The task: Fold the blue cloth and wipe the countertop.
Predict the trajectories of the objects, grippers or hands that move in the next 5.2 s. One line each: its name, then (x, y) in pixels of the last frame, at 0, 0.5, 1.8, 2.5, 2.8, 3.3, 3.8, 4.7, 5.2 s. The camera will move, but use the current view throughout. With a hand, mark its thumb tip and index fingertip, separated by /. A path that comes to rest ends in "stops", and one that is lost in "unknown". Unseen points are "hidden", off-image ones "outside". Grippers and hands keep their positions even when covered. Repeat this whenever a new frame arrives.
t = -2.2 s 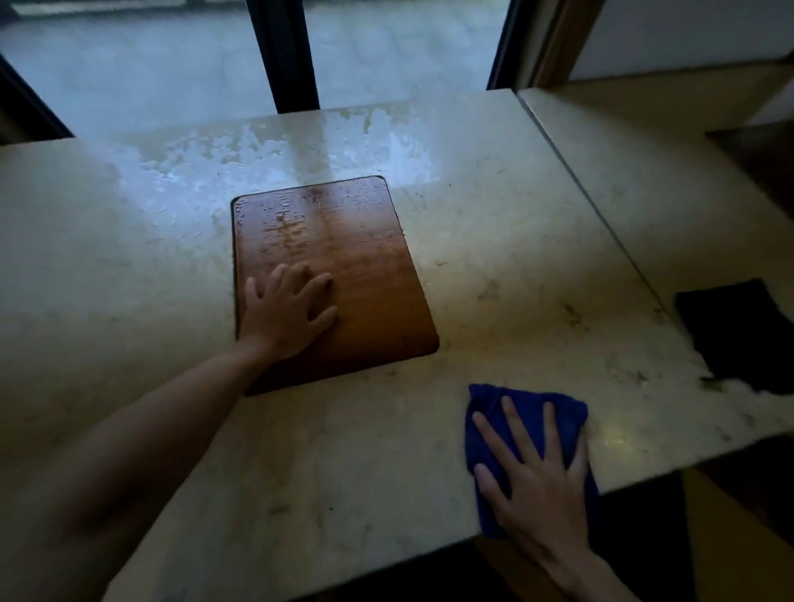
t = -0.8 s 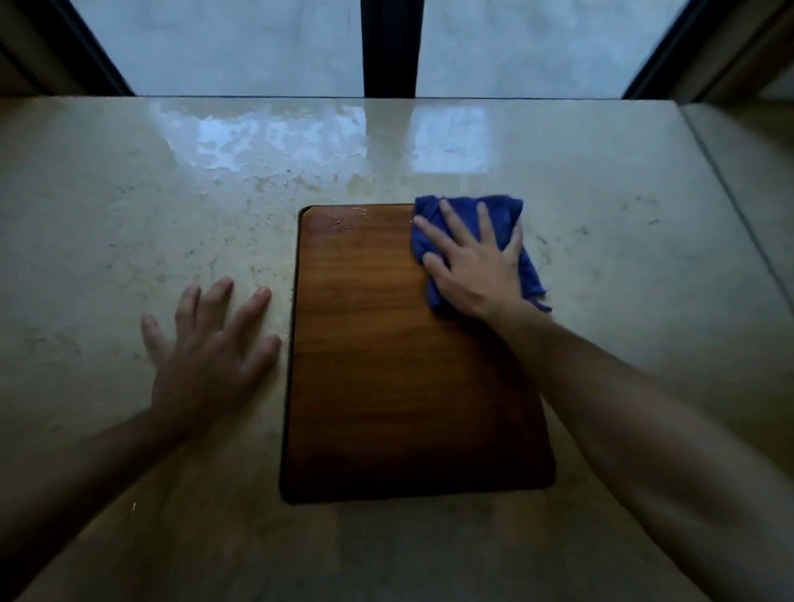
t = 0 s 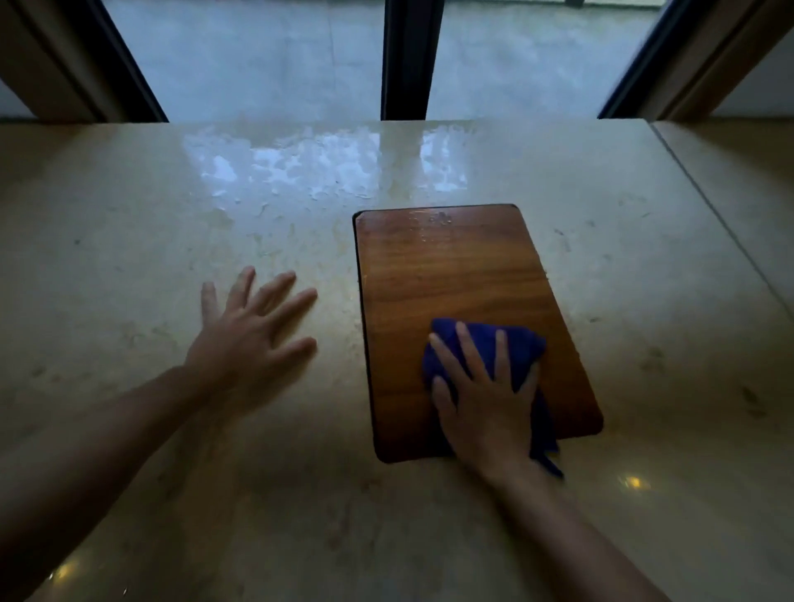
blue cloth: (486, 376) (433, 131) (362, 410) (324, 138) (308, 264) outside (285, 278) (218, 370) outside
left hand: (310, 342)/(313, 289) (315, 348)/(314, 297) (208, 342)/(222, 297) (215, 339)/(226, 295) (212, 338)/(223, 293) (118, 377)/(122, 333) (61, 352)/(75, 303) (60, 355)/(70, 305) outside
right hand: (436, 361)/(437, 319) (401, 121)/(402, 110) (313, 408)/(308, 360) (292, 148)/(283, 131) (271, 298)/(259, 269) outside (238, 267)/(244, 235) (169, 387)/(169, 345) outside

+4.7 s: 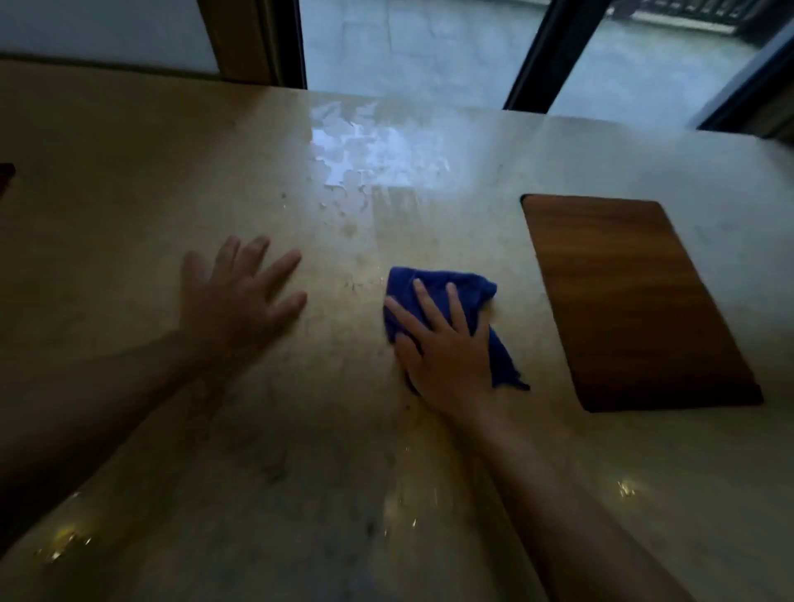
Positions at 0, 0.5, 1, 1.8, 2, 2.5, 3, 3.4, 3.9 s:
blue cloth: (444, 320) (410, 568) (407, 150) (351, 374) outside (334, 328) (332, 105) (279, 242) outside
left hand: (299, 295)/(294, 252) (238, 316)/(233, 275) (231, 316)/(233, 268) (222, 308)/(225, 264) (205, 327)/(209, 286) (163, 330)/(183, 279) (168, 322)/(183, 270) (166, 312)/(184, 263) (70, 345)/(84, 299)
right hand: (401, 332)/(393, 295) (339, 580)/(343, 507) (368, 142)/(371, 124) (303, 394)/(299, 349) outside/(320, 567) (286, 312)/(294, 274) (294, 102)/(301, 84) (232, 249)/(236, 218) outside/(126, 547)

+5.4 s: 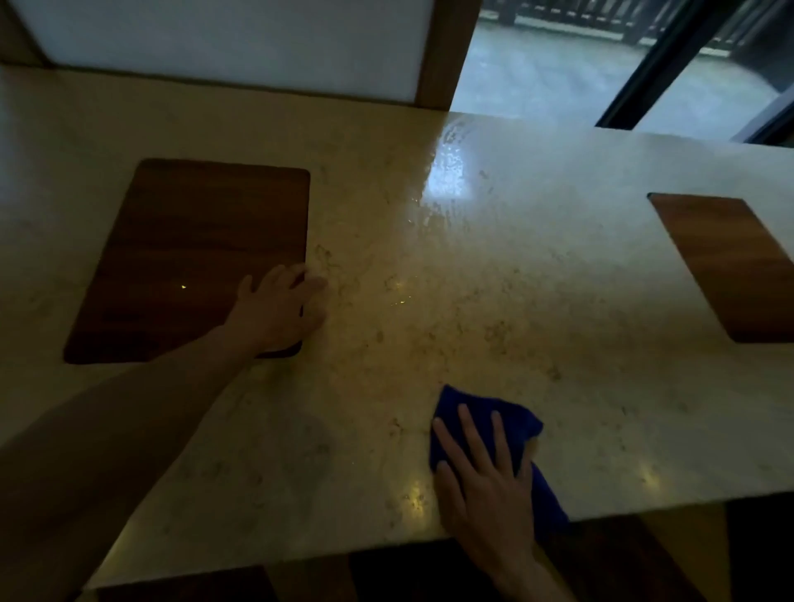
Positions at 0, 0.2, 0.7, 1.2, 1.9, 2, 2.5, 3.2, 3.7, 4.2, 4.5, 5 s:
blue cloth: (489, 449) (459, 469) (453, 207) (418, 129) (432, 494) (424, 463) (433, 161) (353, 266) (364, 504) (347, 514) (361, 562) outside
left hand: (323, 309)/(323, 281) (302, 293)/(297, 270) (290, 243)/(287, 222) (291, 246)/(290, 221) (267, 289)/(262, 259) (254, 269)/(248, 239) (246, 249)/(244, 221) (250, 265)/(245, 231) (302, 526)/(313, 486) (317, 528)/(324, 483) (329, 571)/(342, 528) outside
right hand: (438, 464)/(435, 422) (409, 484)/(411, 440) (423, 189)/(428, 172) (387, 122)/(394, 112) (372, 495)/(379, 457) (367, 459)/(376, 431) (400, 144)/(408, 132) (312, 279)/(302, 254) (286, 581)/(292, 515) (376, 515)/(373, 446) (404, 553)/(400, 510) outside

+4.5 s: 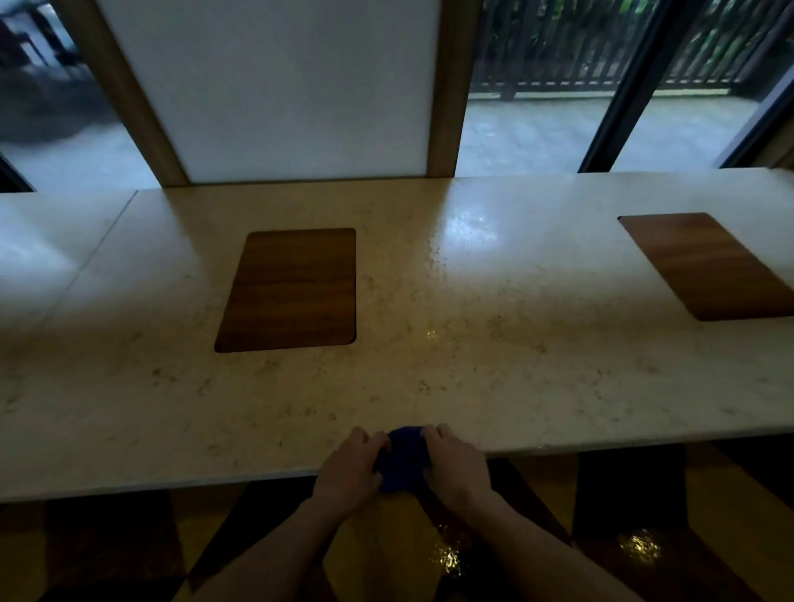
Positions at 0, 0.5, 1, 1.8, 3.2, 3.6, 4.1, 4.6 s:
blue cloth: (404, 458) (766, 349) outside outside outside outside outside outside
left hand: (384, 462)/(391, 438) (708, 334)/(732, 308) outside outside outside outside outside outside
right hand: (432, 452)/(429, 428) outside outside outside outside outside outside outside

